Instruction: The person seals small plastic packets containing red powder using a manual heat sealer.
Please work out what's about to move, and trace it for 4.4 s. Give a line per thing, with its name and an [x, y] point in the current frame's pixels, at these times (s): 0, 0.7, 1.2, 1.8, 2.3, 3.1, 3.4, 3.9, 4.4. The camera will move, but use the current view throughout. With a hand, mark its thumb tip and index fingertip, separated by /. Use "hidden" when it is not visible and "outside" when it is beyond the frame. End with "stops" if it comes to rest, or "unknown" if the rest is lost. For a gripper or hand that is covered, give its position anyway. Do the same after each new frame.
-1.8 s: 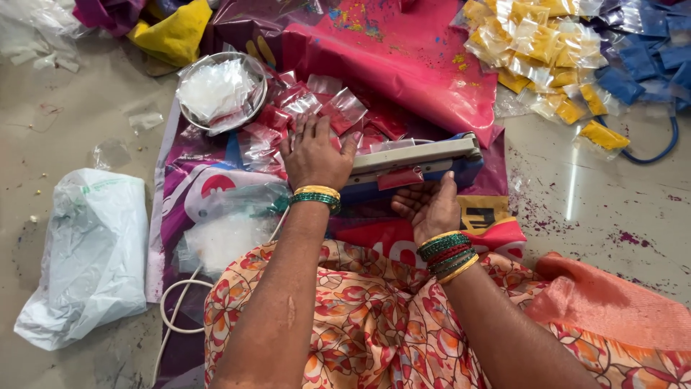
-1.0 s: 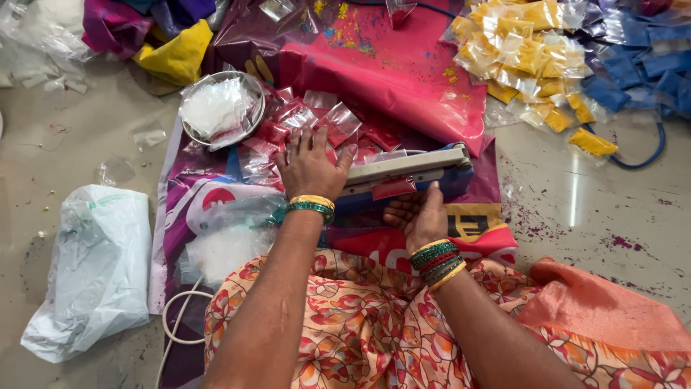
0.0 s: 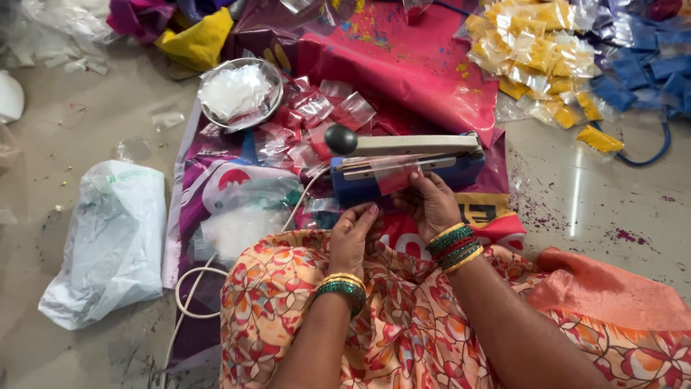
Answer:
small clear packet of red powder: [396, 175] [391, 221] [388, 223] [319, 138] stops
small clear packet of red powder: [416, 10] [416, 10] [416, 10] [416, 10] [416, 10] [412, 34] [415, 138] [397, 225] [421, 243]
left hand: [372, 209]/[374, 206] [386, 223]/[387, 220] [375, 218]/[373, 217] [323, 181]/[282, 145] [332, 187]/[318, 173] [305, 195]/[303, 195] [289, 199]/[289, 196] [402, 234]/[398, 206] [419, 242]/[412, 224]
right hand: [416, 173]/[412, 171] [402, 219]/[403, 215] [403, 218]/[403, 213] [433, 199]/[435, 197] [445, 60]/[451, 52] [427, 56]/[422, 41] [448, 174]/[436, 146] [411, 275]/[389, 248] [424, 249]/[417, 230]

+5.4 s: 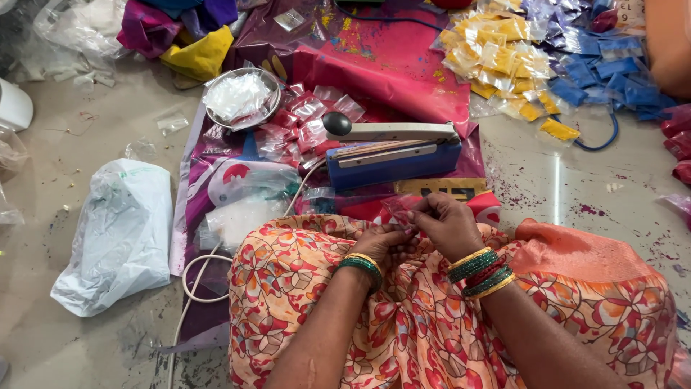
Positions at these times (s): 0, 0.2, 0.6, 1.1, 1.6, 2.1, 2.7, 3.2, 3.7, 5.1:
small clear packet of red powder: [403, 211] [405, 211] [411, 214] [406, 220] [397, 214] [399, 216] [385, 228] [389, 222] [395, 216] [374, 197]
left hand: [408, 231]/[412, 230] [403, 236]/[403, 231] [409, 231]/[404, 203] [394, 213]/[392, 214] [386, 208]/[384, 213] [385, 208]/[384, 211] [382, 209]/[381, 208] [390, 213]/[390, 211] [383, 209]/[382, 209] [335, 182]/[325, 176]
right hand: [411, 214]/[414, 215] [425, 210]/[425, 209] [435, 220]/[429, 213] [425, 233]/[418, 222] [412, 210]/[411, 210] [418, 201]/[414, 211] [403, 230]/[401, 228] [399, 225]/[394, 218] [411, 212]/[410, 208] [388, 210]/[385, 208]

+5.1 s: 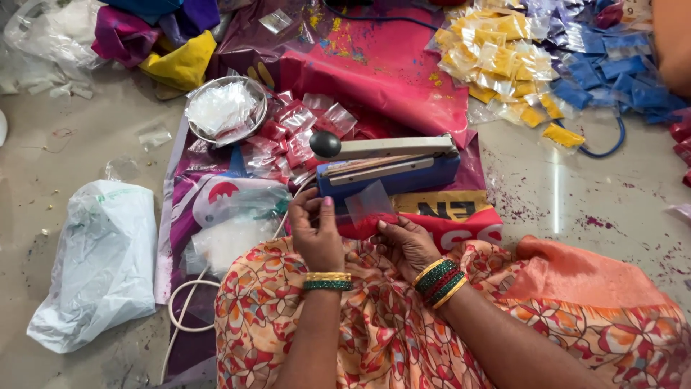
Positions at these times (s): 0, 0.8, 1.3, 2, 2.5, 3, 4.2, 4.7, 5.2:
small clear packet of red powder: [370, 210] [381, 177] [383, 176] [384, 177] [380, 181] [377, 178] [371, 227] [363, 220] [302, 156]
left hand: [327, 198]/[316, 193] [365, 113]/[333, 98] [354, 129]/[324, 119] [351, 129]/[318, 117] [354, 123]/[320, 98] [357, 239]/[357, 231] [365, 228]/[364, 225] [347, 219]/[350, 220] [289, 177]/[247, 165]
right hand: [385, 224]/[382, 220] [389, 176]/[390, 174] [391, 174]/[393, 173] [423, 175]/[391, 186] [399, 169]/[390, 179] [397, 174]/[396, 170] [381, 227]/[381, 223] [385, 217]/[384, 217] [413, 205]/[409, 207]

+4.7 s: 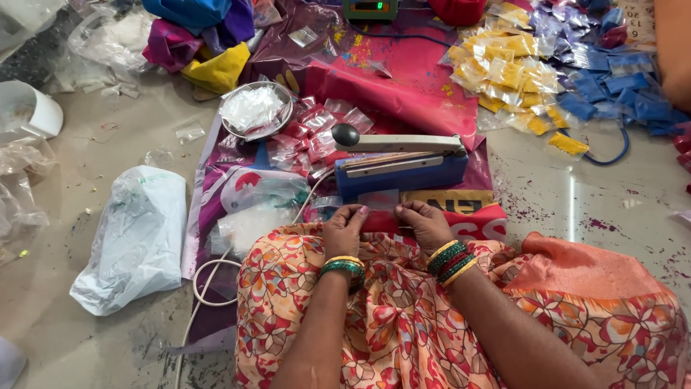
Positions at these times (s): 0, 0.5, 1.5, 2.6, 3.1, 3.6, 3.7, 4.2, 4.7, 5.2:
blue heat sealer with grey lever: [401, 145] [401, 145] [401, 145] [401, 145] [401, 145] [401, 145] [401, 145] [400, 146] [402, 155] [400, 159]
small clear packet of red powder: [379, 212] [324, 151] [324, 151] hidden hidden hidden hidden hidden hidden hidden
small clear packet of red powder: [378, 69] [378, 69] [385, 77] [408, 221] [394, 205] [388, 193] [385, 192] [374, 186] [385, 182] [396, 177]
left hand: [364, 207]/[367, 209] [312, 168]/[275, 157] [330, 177]/[320, 169] [392, 220]/[392, 220] [379, 207]/[378, 208] [359, 200]/[349, 196] [344, 197]/[335, 193] [362, 106]/[352, 92] [372, 129]/[347, 118] [372, 131]/[345, 119]
right hand: [400, 208]/[399, 209] [426, 196]/[422, 198] [400, 79]/[394, 76] [425, 224]/[424, 221] [398, 224]/[395, 216] [401, 204]/[398, 200] [397, 203]/[393, 199] [383, 194]/[380, 189] [391, 188]/[388, 183] [402, 180]/[400, 176]

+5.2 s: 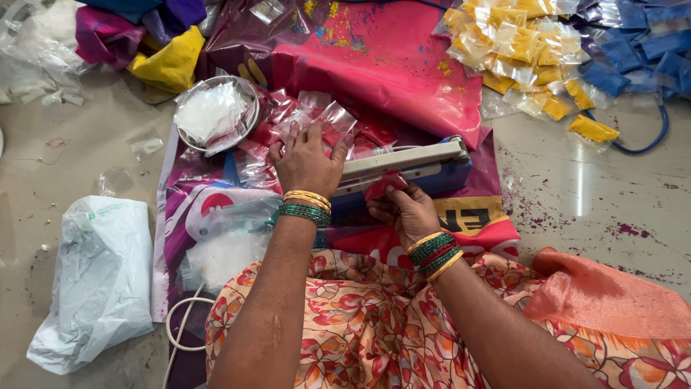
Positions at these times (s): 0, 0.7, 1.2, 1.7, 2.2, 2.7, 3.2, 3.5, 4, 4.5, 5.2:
small clear packet of red powder: [384, 185] [383, 184] [379, 189] [383, 185] [375, 199] [377, 236] [393, 244] [380, 235] [388, 240] [393, 240] [398, 238]
left hand: [348, 138]/[316, 123] [343, 143]/[316, 128] [350, 145]/[316, 126] [349, 265]/[336, 242] [358, 241]/[356, 232] [367, 244]/[369, 239] [383, 247]/[384, 242] [369, 240]/[368, 235] [373, 238]/[373, 236] [377, 241]/[381, 239] [391, 251]/[393, 245]
right hand: [391, 187]/[389, 181] [422, 180]/[396, 186] [402, 181]/[390, 188] [398, 184]/[393, 187] [395, 207]/[393, 205] [399, 254]/[395, 237] [410, 239]/[409, 234] [393, 253]/[392, 241] [398, 248]/[394, 236] [406, 233]/[403, 232] [416, 223]/[410, 222]

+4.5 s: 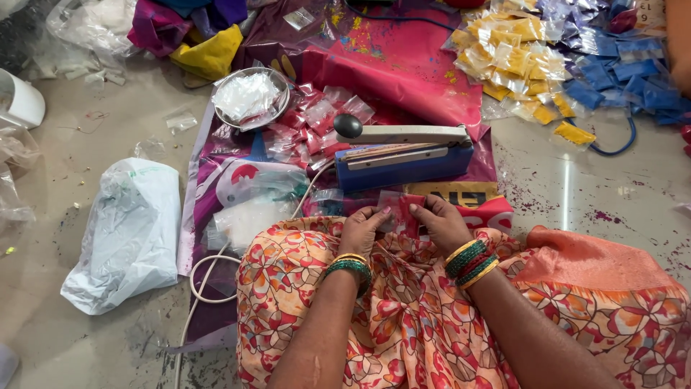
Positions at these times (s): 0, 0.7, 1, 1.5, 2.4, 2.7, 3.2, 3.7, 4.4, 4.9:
left hand: [388, 210]/[390, 210] [399, 220]/[400, 217] [399, 222]/[401, 219] [394, 214]/[394, 214] [390, 209]/[389, 210] [389, 207]/[387, 207] [390, 210]/[386, 208] [384, 200]/[383, 196] [377, 196]/[376, 199] [386, 204]/[388, 207]
right hand: [413, 205]/[410, 206] [422, 196]/[417, 196] [425, 194]/[421, 194] [419, 200]/[418, 198] [419, 201]/[417, 197] [408, 224]/[405, 215] [400, 219]/[397, 211] [400, 216]/[396, 215] [418, 204]/[417, 204] [427, 193]/[428, 191]

